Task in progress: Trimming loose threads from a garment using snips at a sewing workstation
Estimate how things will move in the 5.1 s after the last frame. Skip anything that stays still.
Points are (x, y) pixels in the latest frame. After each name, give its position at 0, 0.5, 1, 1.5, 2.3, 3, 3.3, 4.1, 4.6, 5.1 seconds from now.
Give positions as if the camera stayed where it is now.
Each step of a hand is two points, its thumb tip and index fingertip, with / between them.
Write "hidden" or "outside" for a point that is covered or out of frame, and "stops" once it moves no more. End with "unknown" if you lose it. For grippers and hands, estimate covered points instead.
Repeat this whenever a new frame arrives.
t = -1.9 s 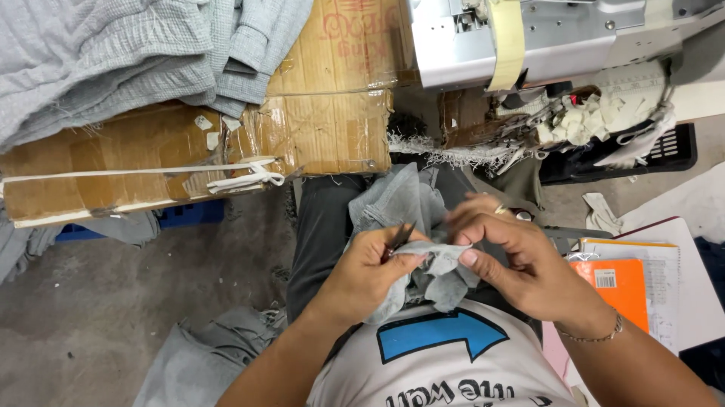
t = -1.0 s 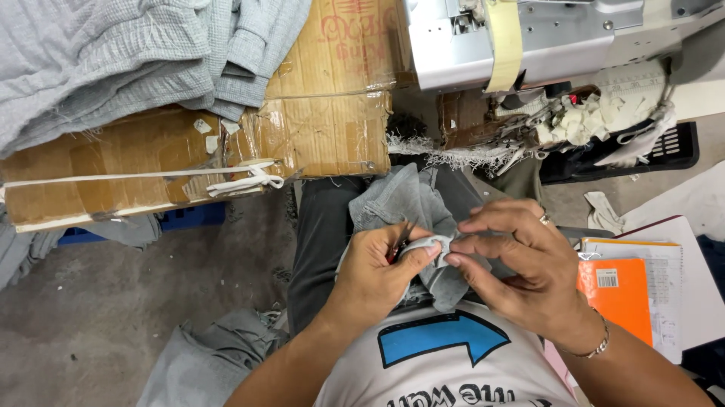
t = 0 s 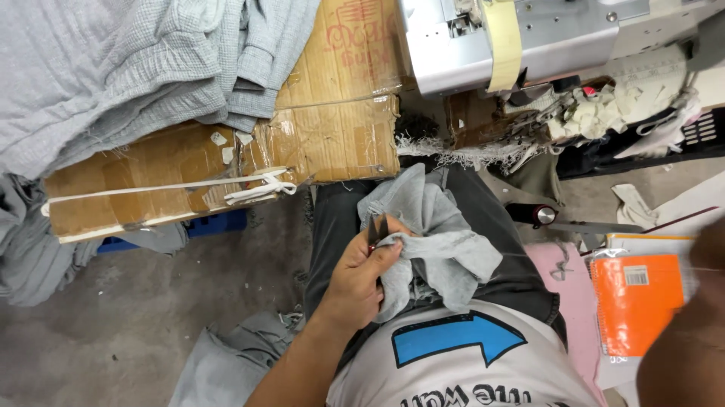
grey garment: (428, 235) (428, 243) (420, 246) (425, 241) (442, 242) (426, 232) (416, 235) (430, 233) stops
red-handled thread snips: (376, 234) (373, 243) (359, 257) (347, 244) (419, 269) (419, 283) (428, 275) (415, 279) (408, 274) (421, 264)
left hand: (401, 244)/(405, 248) (388, 253)/(400, 255) (393, 251)/(397, 249) (379, 238)/(381, 239) (433, 261)/(441, 218) (466, 286)/(438, 271) (442, 262)/(438, 259) (441, 290)/(418, 244) (423, 265)/(439, 260) (421, 258)/(436, 256)
right hand: outside outside/(673, 207) (453, 258)/(450, 264) (473, 240)/(470, 263) (464, 252)/(458, 267) (465, 249)/(446, 260) (458, 257)/(441, 263) (464, 237)/(456, 254) (460, 239)/(450, 254) (459, 237)/(450, 252)

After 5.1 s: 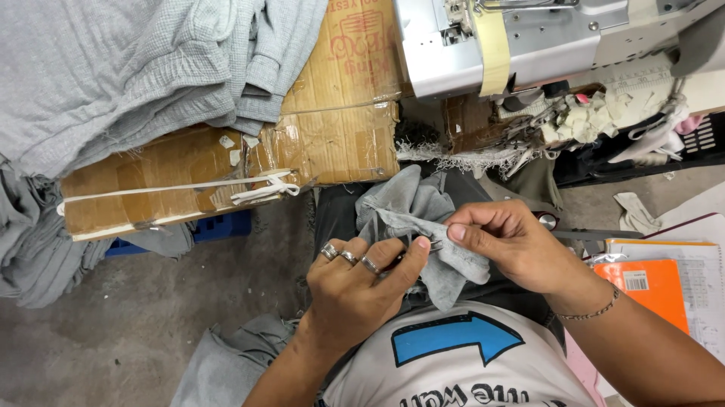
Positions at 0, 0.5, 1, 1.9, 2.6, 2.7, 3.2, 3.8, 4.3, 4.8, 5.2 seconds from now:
red-handled thread snips: (412, 254) (409, 255) (410, 255) (449, 320) (442, 264) (440, 262) (436, 266) stops
left hand: (412, 249)/(425, 246) (412, 249)/(428, 246) (426, 257)/(426, 247) (438, 274)/(466, 291) (464, 268)/(448, 243) (458, 266)/(447, 242) (455, 267)/(439, 245) (458, 268)/(443, 247) (456, 268)/(444, 247) (456, 267)/(442, 246) (458, 269)/(447, 249)
right hand: (451, 232)/(443, 247) (449, 233)/(441, 247) (448, 236)/(438, 249) (505, 222)/(490, 214) (484, 261)/(485, 223) (482, 262)/(483, 224) (479, 262)/(476, 225) (478, 262)/(475, 223) (476, 264)/(473, 225) stops

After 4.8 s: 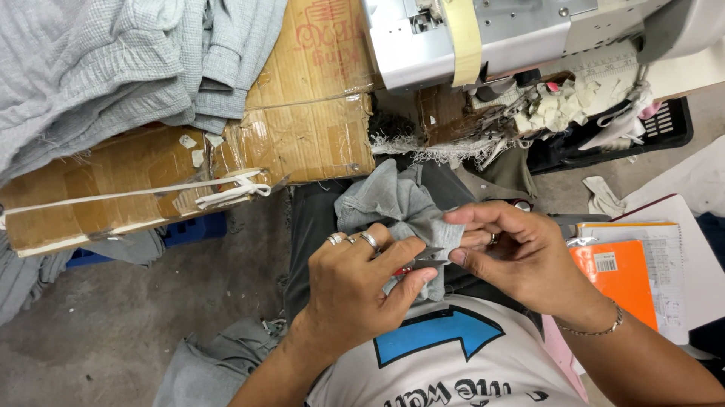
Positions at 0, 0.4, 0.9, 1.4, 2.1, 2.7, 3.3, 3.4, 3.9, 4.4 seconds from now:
red-handled thread snips: (412, 268) (414, 269) (409, 267) (411, 268) (419, 262) (402, 249) (422, 263) (421, 263) (402, 259) (420, 256)
left hand: (434, 266)/(418, 245) (436, 269)/(424, 248) (429, 266)/(414, 250) (431, 267)/(416, 250) (434, 261)/(429, 238) (407, 239)/(414, 241) (412, 265)/(415, 253) (407, 243)/(413, 255) (413, 265)/(412, 236) (425, 257)/(427, 241)

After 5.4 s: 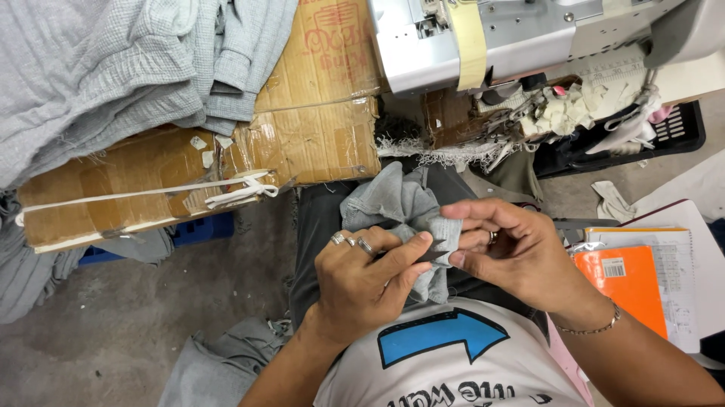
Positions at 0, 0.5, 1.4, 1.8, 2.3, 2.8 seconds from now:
grey garment: (408, 222) (409, 222) (412, 222) (412, 221) (411, 222) (394, 211)
red-handled thread snips: (421, 258) (392, 255) (426, 256) (422, 256) (427, 258) (433, 254)
left hand: (429, 261)/(428, 238) (415, 251)/(417, 241) (429, 262)/(428, 240) (427, 261)/(427, 237) (432, 261)/(430, 240) (470, 263)/(429, 238)
right hand: (451, 262)/(443, 214) (451, 262)/(443, 213) (459, 246)/(452, 194) (458, 247)/(452, 194) (456, 250)/(450, 196) (460, 245)/(450, 195)

